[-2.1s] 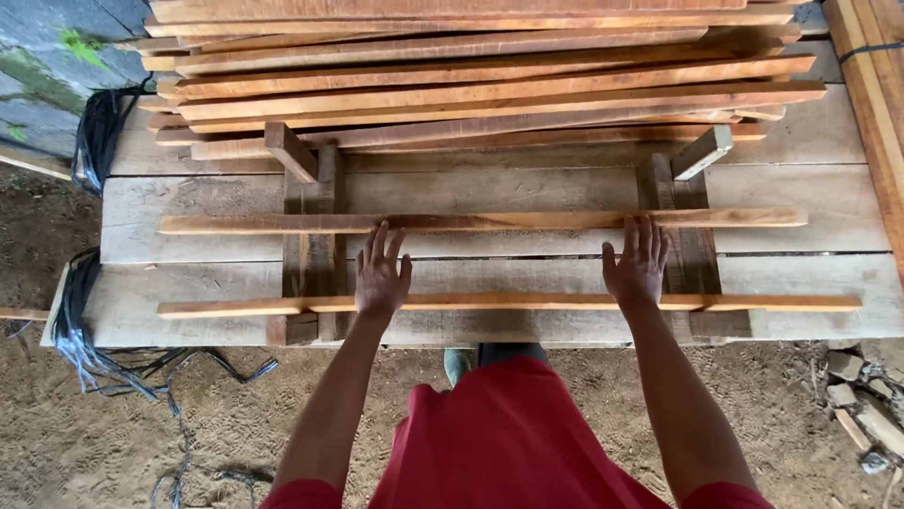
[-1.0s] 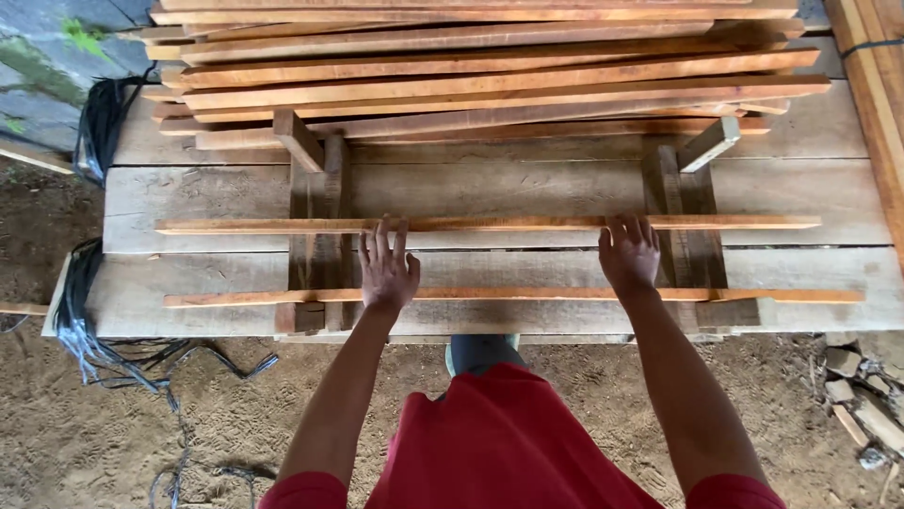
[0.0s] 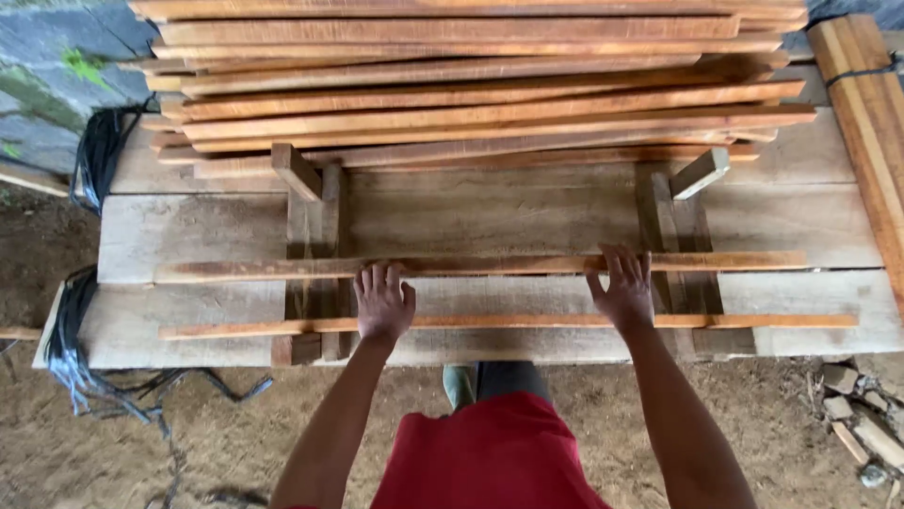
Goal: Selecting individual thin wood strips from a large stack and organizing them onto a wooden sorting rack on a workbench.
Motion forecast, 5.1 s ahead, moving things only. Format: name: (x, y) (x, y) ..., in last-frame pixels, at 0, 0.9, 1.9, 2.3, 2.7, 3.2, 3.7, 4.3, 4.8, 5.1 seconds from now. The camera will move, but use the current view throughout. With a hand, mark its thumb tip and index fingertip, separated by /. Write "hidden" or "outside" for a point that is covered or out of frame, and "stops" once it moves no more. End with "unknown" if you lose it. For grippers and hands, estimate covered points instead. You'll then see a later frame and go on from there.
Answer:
thin wood strip with dark grain: (483, 264) (485, 287) (488, 317) (493, 314) (494, 302) (495, 323) (493, 330) (496, 323) (473, 301) (473, 301)
left hand: (404, 288)/(400, 270) (404, 283)/(397, 284) (404, 293)/(393, 319) (392, 301)/(376, 318) (383, 289)/(373, 301) (379, 292)/(376, 309) (377, 303)/(375, 314) (380, 297)/(380, 317) (381, 222)/(370, 225) (363, 164)/(358, 170)
right hand: (588, 270)/(602, 246) (592, 275)/(602, 287) (589, 279)/(607, 306) (601, 283)/(619, 312) (629, 243)/(629, 270) (634, 266)/(634, 291) (635, 275)/(633, 297) (633, 271)/(634, 285) (614, 223)/(626, 227) (600, 149)/(607, 141)

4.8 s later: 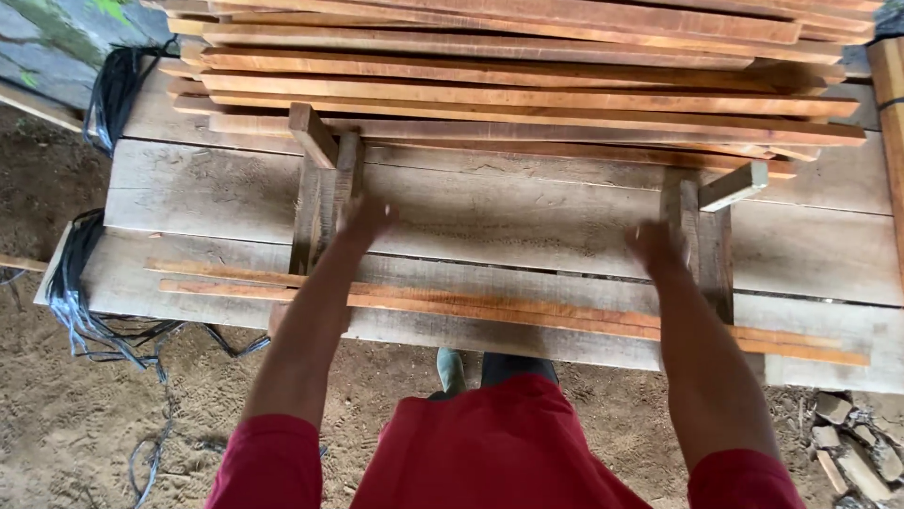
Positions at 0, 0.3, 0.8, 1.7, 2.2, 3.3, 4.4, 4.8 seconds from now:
thin brown wood strip: (494, 71) (494, 71) (483, 64) (484, 54) stops
thin orange wood strip: (520, 93) (520, 93) (520, 93) (503, 100) (494, 103) (508, 119) (498, 204) (501, 208)
left hand: (395, 207)/(384, 209) (384, 148)/(378, 153) (402, 101)/(387, 74) (412, 73)/(389, 46) (402, 113)/(398, 99) (407, 132)/(404, 106) (418, 205)/(400, 182) (423, 195)/(408, 177)
right hand: (627, 234)/(639, 240) (622, 158)/(630, 151) (586, 90)/(604, 73) (615, 78)/(631, 50) (593, 113)/(602, 98) (581, 128)/(596, 110) (577, 218)/(597, 200) (584, 211)/(589, 209)

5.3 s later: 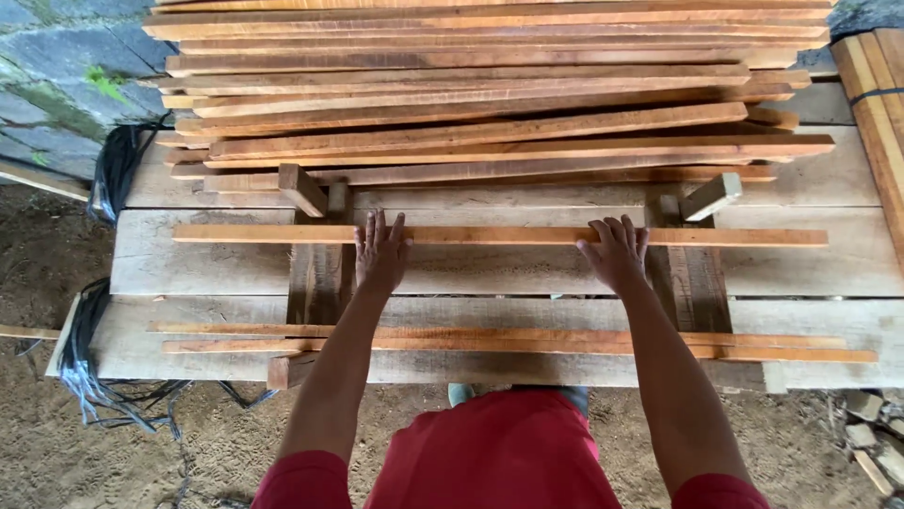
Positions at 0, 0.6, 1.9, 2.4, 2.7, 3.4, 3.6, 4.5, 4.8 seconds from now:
thin orange wood strip: (500, 235) (495, 239) (490, 249) (499, 256) (491, 276) (500, 270) (482, 269) (494, 298) (494, 301)
left hand: (411, 238)/(403, 214) (400, 263)/(394, 235) (406, 292)/(398, 268) (406, 298)/(397, 267) (400, 294)/(396, 266) (393, 282)/(391, 272) (392, 291)/(387, 270) (390, 289)/(392, 301) (389, 287)/(393, 301)
right hand: (580, 240)/(590, 221) (590, 254)/(597, 229) (592, 290)/(606, 254) (590, 269)/(601, 252) (578, 276)/(595, 266) (564, 283)/(577, 265) (565, 291)/(579, 278) (581, 284)/(597, 307) (579, 286)/(598, 309)

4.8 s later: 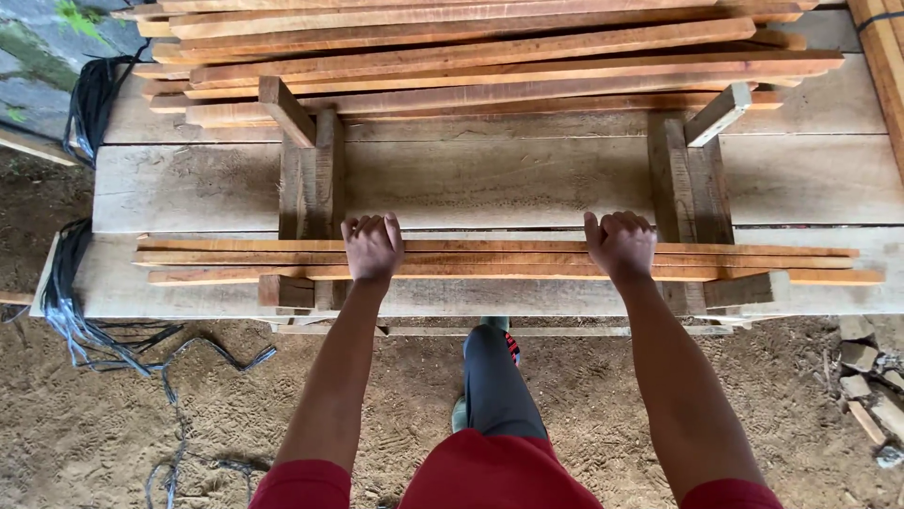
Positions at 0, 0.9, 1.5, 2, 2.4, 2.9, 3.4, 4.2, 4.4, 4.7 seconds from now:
thin wood strip with dark grain: (492, 259) (492, 259) (499, 272) (506, 259) (509, 240) stops
thin orange wood strip: (494, 246) (491, 237) (497, 238) (505, 228) (494, 243) stops
left hand: (388, 217)/(392, 234) (448, 274)/(437, 234) (447, 296)/(415, 259) (443, 282)/(420, 245) (443, 181)/(425, 188) (418, 93)/(406, 69) outside outside outside outside
right hand: (589, 220)/(607, 244) (561, 252)/(584, 243) (595, 288)/(614, 244) (595, 288)/(614, 241) (598, 198)/(617, 210) (603, 65)/(610, 42) outside outside outside outside

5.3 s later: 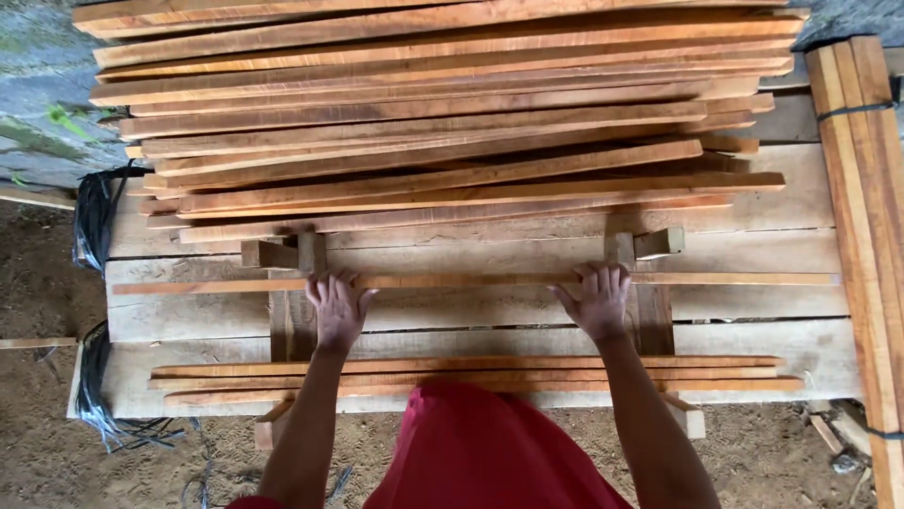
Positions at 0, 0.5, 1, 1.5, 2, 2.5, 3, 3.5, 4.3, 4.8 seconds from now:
thin pale orange wood strip: (477, 280) (484, 258) (474, 264) (481, 267) (480, 273) (481, 286) (475, 293) (476, 300) (481, 310) (482, 309)
left hand: (378, 287)/(355, 275) (390, 269)/(378, 242) (382, 281)/(376, 253) (386, 290)/(377, 261) (388, 310)/(381, 282) (384, 314)/(383, 297) (383, 313)/(381, 300) (378, 327)/(378, 310) (385, 319)/(379, 311) (398, 322)/(377, 323)
right hand: (548, 285)/(575, 267) (560, 268)/(569, 259) (562, 275)/(566, 251) (561, 282)/(566, 263) (567, 280)/(572, 276) (570, 299)/(578, 285) (559, 304)/(576, 294) (564, 302)/(571, 293) (554, 318)/(568, 314) (544, 311)/(566, 327)

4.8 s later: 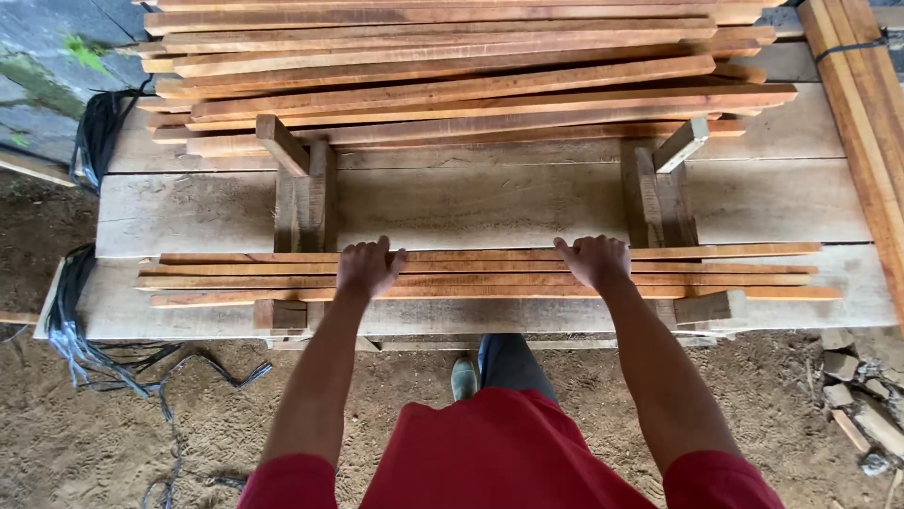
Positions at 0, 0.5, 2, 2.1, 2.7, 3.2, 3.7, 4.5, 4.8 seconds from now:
left hand: (404, 254)/(382, 257) (392, 243)/(379, 249) (380, 244)/(376, 252) (380, 247)/(374, 256) (382, 202)/(372, 204) (386, 145)/(383, 146) (370, 39)/(366, 27) (390, 64)/(390, 38) (397, 58)/(399, 30)
right hand: (555, 245)/(577, 266) (561, 246)/(577, 236) (581, 235)/(589, 252) (584, 233)/(590, 254) (580, 200)/(590, 209) (553, 96)/(558, 98) (552, 25)/outside (521, 43)/outside (517, 44)/outside

